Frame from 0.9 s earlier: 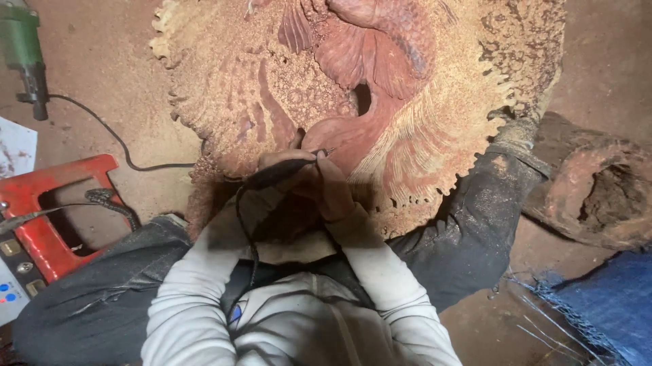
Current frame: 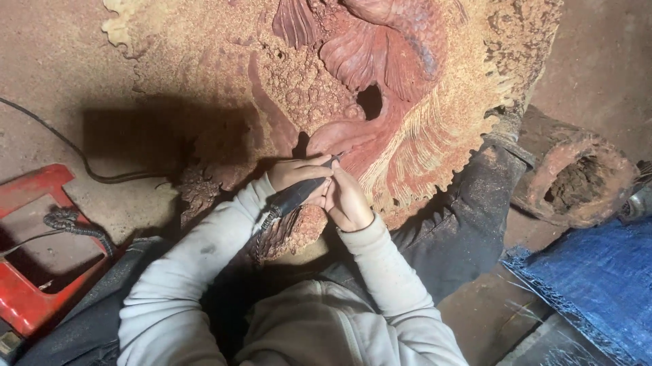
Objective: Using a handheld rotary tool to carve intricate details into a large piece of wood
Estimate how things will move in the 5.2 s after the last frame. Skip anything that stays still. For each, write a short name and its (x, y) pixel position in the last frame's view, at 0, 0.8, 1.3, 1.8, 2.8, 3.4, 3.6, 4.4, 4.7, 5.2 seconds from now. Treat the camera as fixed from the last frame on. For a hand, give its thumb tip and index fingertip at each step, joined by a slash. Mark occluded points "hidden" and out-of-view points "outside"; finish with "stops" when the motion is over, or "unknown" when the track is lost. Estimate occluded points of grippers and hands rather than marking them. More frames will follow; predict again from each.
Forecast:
black handheld rotary carving tool: (298, 191) (297, 184) (293, 184) (289, 187) (284, 193) (282, 197) (282, 198) (285, 210) stops
left hand: (324, 173)/(345, 159) (326, 166)/(346, 163) (319, 167)/(330, 170) (316, 181)/(327, 170) (311, 189)/(317, 176) (305, 185)/(319, 173) (304, 191)/(315, 180) (304, 197)/(316, 196) (305, 198)/(313, 190) (307, 189)/(316, 192)
right hand: (338, 160)/(321, 167) (339, 157)/(322, 163) (335, 157)/(319, 163) (333, 157)/(318, 165) (326, 165)/(315, 178) (323, 168)/(315, 181) (322, 169)/(312, 181) (319, 177)/(306, 192) (318, 179)/(301, 193) (318, 183)/(297, 194)

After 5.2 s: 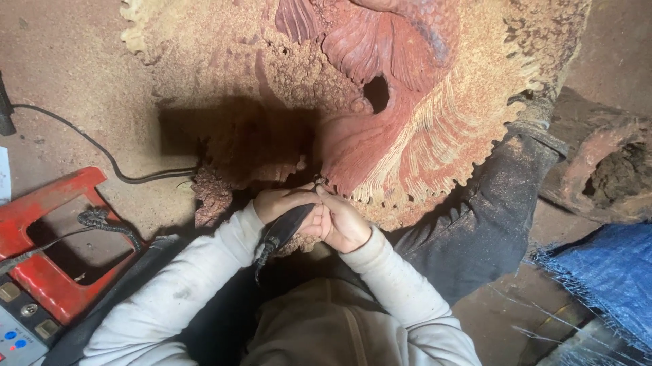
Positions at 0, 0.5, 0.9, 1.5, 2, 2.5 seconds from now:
black handheld rotary carving tool: (289, 222) (335, 195) (339, 196) (343, 191) (364, 177) (372, 176)
left hand: (310, 195)/(319, 198) (366, 182)/(375, 167) (374, 187)/(378, 178) (374, 175)/(381, 171) (387, 148)/(394, 143) (389, 156)/(394, 144)
right hand: (321, 188)/(300, 200) (380, 157)/(359, 162) (381, 157)/(359, 162) (384, 151)/(365, 159) (394, 124)/(379, 137) (393, 136)/(379, 138)

